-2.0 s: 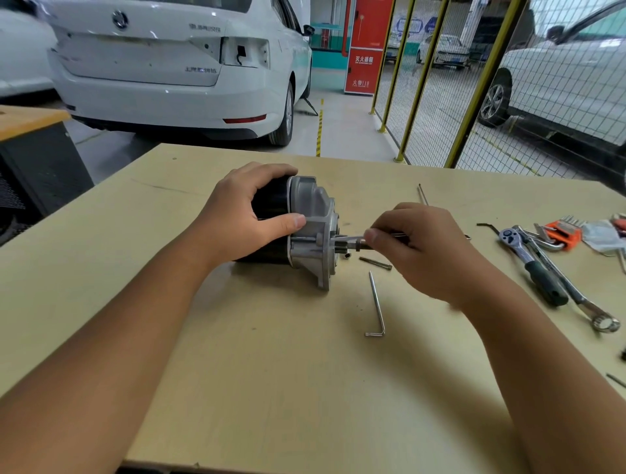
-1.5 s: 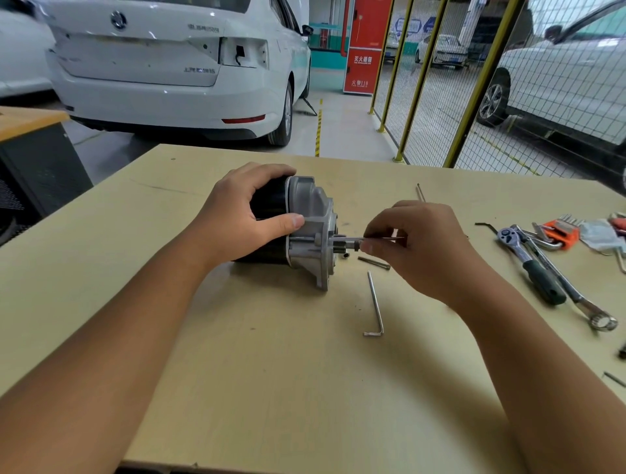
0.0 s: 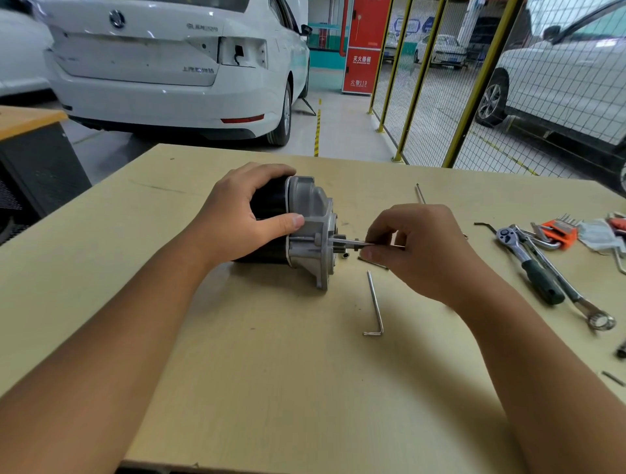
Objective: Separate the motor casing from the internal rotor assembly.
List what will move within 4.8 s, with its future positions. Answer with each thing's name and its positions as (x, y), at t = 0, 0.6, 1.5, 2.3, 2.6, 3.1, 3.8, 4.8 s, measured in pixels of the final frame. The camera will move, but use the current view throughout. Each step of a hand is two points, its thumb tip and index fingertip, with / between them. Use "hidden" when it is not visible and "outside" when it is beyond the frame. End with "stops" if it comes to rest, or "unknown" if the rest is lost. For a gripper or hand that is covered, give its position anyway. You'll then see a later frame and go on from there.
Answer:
right hand: (364, 251)/(369, 248) (358, 250)/(366, 245) (354, 238)/(359, 250) (358, 240)/(369, 260) (360, 242)/(365, 248) (361, 236)/(366, 249) (365, 238)/(369, 247) (359, 255)/(366, 250)

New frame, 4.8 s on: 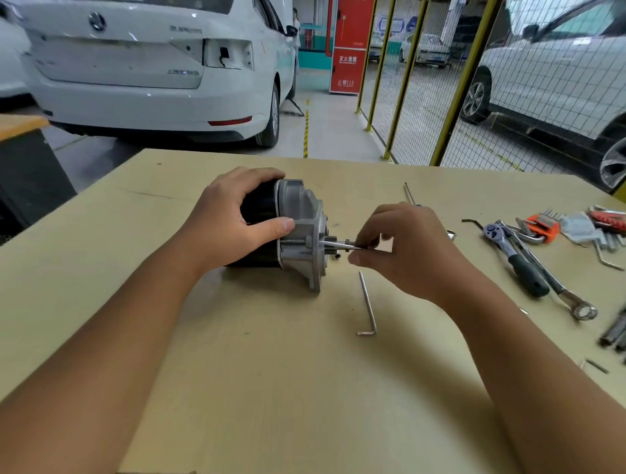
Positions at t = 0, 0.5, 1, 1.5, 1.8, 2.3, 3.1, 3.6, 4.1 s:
right hand: (350, 255)/(357, 251) (352, 243)/(357, 247) (350, 241)/(352, 247) (343, 245)/(353, 243) (348, 243)/(354, 245) (356, 235)/(353, 241) (357, 237)/(363, 258) (352, 252)/(355, 248) (348, 254)/(352, 249)

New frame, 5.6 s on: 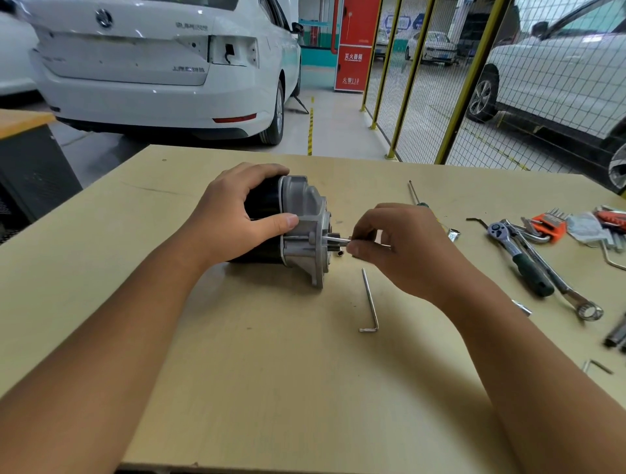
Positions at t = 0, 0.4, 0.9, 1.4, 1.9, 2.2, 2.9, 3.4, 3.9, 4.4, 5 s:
right hand: (348, 245)/(353, 245) (364, 240)/(360, 244) (357, 243)/(360, 244) (362, 235)/(364, 241) (354, 238)/(357, 248) (352, 246)/(360, 243) (346, 246)/(353, 244) (355, 242)/(360, 247) (360, 231)/(357, 237) (355, 234)/(360, 235) (351, 239)/(358, 237)

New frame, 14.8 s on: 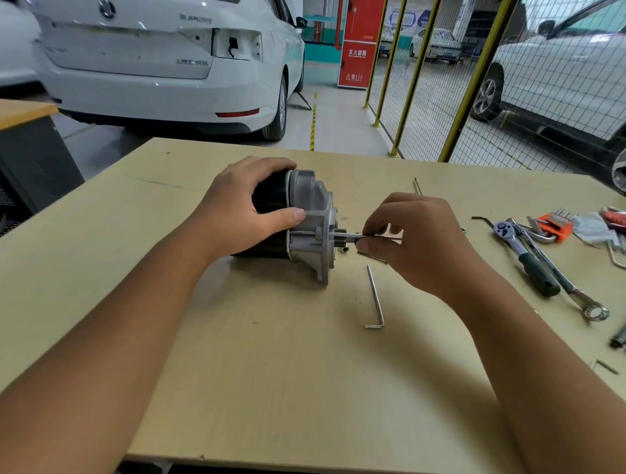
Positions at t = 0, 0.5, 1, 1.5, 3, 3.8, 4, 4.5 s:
right hand: (360, 241)/(365, 237) (359, 235)/(362, 238) (356, 230)/(362, 244) (351, 236)/(357, 238) (368, 233)/(362, 233) (360, 229)/(357, 236) (355, 236)/(359, 236) (357, 233)/(360, 239)

